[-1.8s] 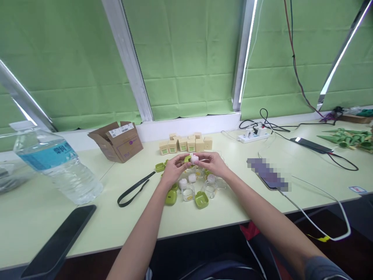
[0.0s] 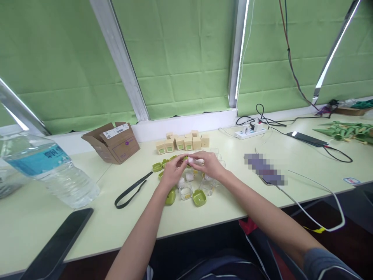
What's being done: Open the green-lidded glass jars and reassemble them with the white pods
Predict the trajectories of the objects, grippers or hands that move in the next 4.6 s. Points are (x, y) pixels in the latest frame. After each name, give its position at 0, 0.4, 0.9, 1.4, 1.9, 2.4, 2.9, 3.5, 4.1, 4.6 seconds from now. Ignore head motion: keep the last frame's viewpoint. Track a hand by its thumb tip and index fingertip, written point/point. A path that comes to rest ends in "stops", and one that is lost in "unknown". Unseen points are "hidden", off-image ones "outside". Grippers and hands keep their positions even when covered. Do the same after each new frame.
green square jar lid: (185, 159) (186, 160) (186, 160) (181, 158) (185, 160) (189, 163) (170, 164) (175, 167) (178, 169) hidden
green square jar lid: (199, 198) (199, 198) (199, 198) (199, 198) (199, 198) (199, 198) (199, 198) (199, 198) (200, 199) (184, 159)
clear glass jar: (198, 174) (198, 172) (198, 170) (198, 168) (196, 161) (194, 163) (171, 169) (176, 172) (178, 174) hidden
left hand: (189, 161)/(190, 155) (188, 159)/(188, 153) (193, 165)/(189, 154) (189, 164)/(186, 152) (190, 167)/(188, 155) (192, 170)/(192, 153) (178, 167)/(178, 160) (183, 170)/(183, 163) (208, 210)/(205, 197) (190, 164)/(190, 152)
right hand: (191, 164)/(187, 157) (189, 164)/(185, 157) (193, 156)/(189, 151) (197, 172)/(195, 160) (195, 167)/(191, 149) (192, 163)/(187, 155) (194, 164)/(191, 164) (197, 178)/(190, 174) (199, 168)/(195, 166) (196, 154)/(196, 152)

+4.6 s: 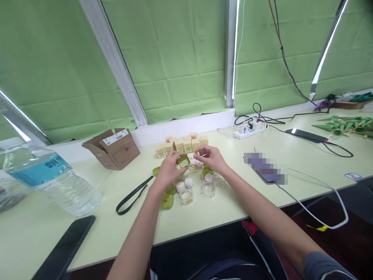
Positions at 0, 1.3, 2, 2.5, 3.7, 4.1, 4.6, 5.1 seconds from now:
green square jar lid: (184, 162) (189, 166) (187, 165) (188, 164) (193, 165) (185, 167) (183, 161) (184, 162)
white pod: (189, 183) (189, 183) (189, 183) (189, 183) (189, 183) (189, 183) (193, 162) (189, 160)
left hand: (189, 167)/(189, 155) (193, 171)/(193, 160) (189, 165)/(189, 158) (187, 163)/(186, 158) (189, 165)/(190, 157) (185, 162)/(185, 158) (182, 160)/(182, 153) (187, 162)/(187, 156)
right hand: (194, 157)/(194, 154) (193, 166)/(194, 172) (189, 166)/(187, 164) (193, 160)/(190, 156) (194, 163)/(191, 165) (192, 173)/(192, 175) (194, 165)/(191, 160) (191, 165)/(191, 156)

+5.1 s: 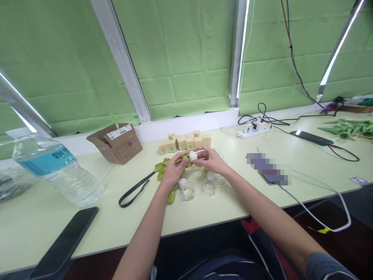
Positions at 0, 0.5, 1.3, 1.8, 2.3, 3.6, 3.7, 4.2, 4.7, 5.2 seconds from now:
green square jar lid: (186, 159) (187, 157) (187, 159) (188, 161) (174, 156) (190, 159) (190, 160) (191, 162) (195, 174) (194, 174)
white pod: (193, 156) (193, 157) (190, 162) (193, 158) (178, 152) (195, 159) (196, 160) hidden hidden hidden
clear glass jar: (189, 193) (189, 193) (189, 193) (189, 193) (189, 193) (199, 159) (198, 161) (195, 164) (194, 179) (194, 179)
left hand: (190, 159)/(190, 153) (190, 159)/(188, 152) (187, 159)/(191, 155) (194, 165)/(192, 151) (183, 157)/(176, 148) (191, 163)/(189, 154) (192, 165)/(191, 155) (194, 167)/(193, 155) (200, 179)/(201, 173) (201, 162)/(208, 163)
right hand: (194, 162)/(194, 154) (193, 162)/(193, 156) (189, 166)/(184, 158) (193, 160)/(190, 152) (192, 186)/(194, 177) (196, 161)/(192, 154) (195, 163)/(191, 155) (195, 165)/(194, 159) (208, 176)/(206, 175) (207, 177)/(206, 177)

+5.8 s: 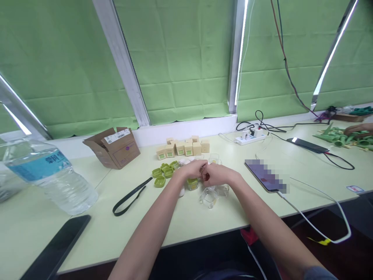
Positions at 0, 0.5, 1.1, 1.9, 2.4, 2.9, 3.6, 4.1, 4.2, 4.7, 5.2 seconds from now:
green square jar lid: hidden (207, 169) (186, 163) (190, 165) (192, 164) (195, 164) (193, 163) (194, 163) (194, 162) (194, 164) (194, 166)
left hand: (202, 176)/(205, 172) (206, 175)/(209, 165) (191, 168)/(187, 157) (193, 172)/(192, 157) (193, 171)/(193, 159) (194, 171)/(194, 158) (193, 169)/(193, 157) (194, 170)/(192, 158) (194, 171)/(193, 157) (195, 170)/(193, 156) (193, 166)/(192, 159)
right hand: (208, 185)/(207, 183) (205, 159)/(207, 163) (195, 165)/(195, 164) (194, 167)/(191, 165) (194, 167)/(190, 168) (196, 164)/(193, 168) (194, 165)/(190, 163) (194, 166)/(191, 164) (195, 165)/(191, 164) (194, 166)/(190, 168) (195, 167)/(192, 167)

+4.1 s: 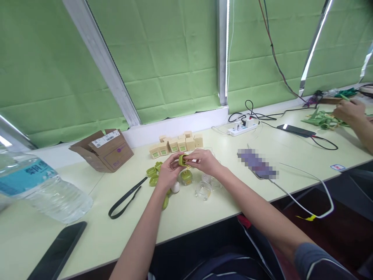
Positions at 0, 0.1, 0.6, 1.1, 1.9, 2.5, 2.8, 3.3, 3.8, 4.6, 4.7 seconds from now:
white pod: (206, 178) (206, 178) (206, 178) (206, 178) (206, 178) (206, 178) (205, 178) (192, 163) (187, 159) stops
right hand: (186, 162)/(183, 161) (187, 161)/(183, 161) (186, 162)/(183, 164) (186, 163)/(183, 164) (191, 161)/(186, 161) (196, 169)/(194, 169) (208, 180)/(200, 176) (191, 160)/(189, 158) (187, 160)/(185, 156) (185, 163)/(185, 157) (185, 163)/(184, 156)

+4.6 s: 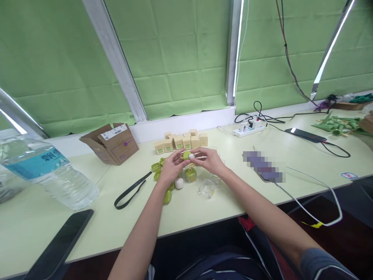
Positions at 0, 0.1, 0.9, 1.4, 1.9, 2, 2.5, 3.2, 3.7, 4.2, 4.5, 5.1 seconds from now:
green square jar lid: (186, 156) (186, 155) (184, 156) (183, 157) (182, 156) (181, 155) (181, 156) (188, 158) (190, 160) (192, 158) (198, 162) (203, 165)
clear glass jar: hidden hidden hidden hidden hidden hidden (214, 161) (196, 158) (196, 160) (196, 160) (199, 167) (204, 171)
left hand: (191, 162)/(187, 149) (191, 160)/(188, 149) (185, 157)/(188, 153) (188, 158)/(189, 151) (188, 159)/(184, 152) (187, 158)/(183, 151) (186, 156)/(184, 151) (192, 163)/(190, 153) (192, 165)/(191, 153) (195, 164)/(193, 155) (202, 168)/(202, 159) (197, 163)/(199, 158)
right hand: (191, 160)/(190, 154) (191, 160)/(190, 153) (190, 162)/(184, 154) (190, 160)/(186, 151) (200, 151)/(197, 157) (204, 152)/(204, 157) (215, 165)/(215, 156) (194, 163)/(190, 144) (193, 165)/(189, 148) (193, 159)/(192, 145) (206, 155)/(206, 156) (210, 165)/(209, 164)

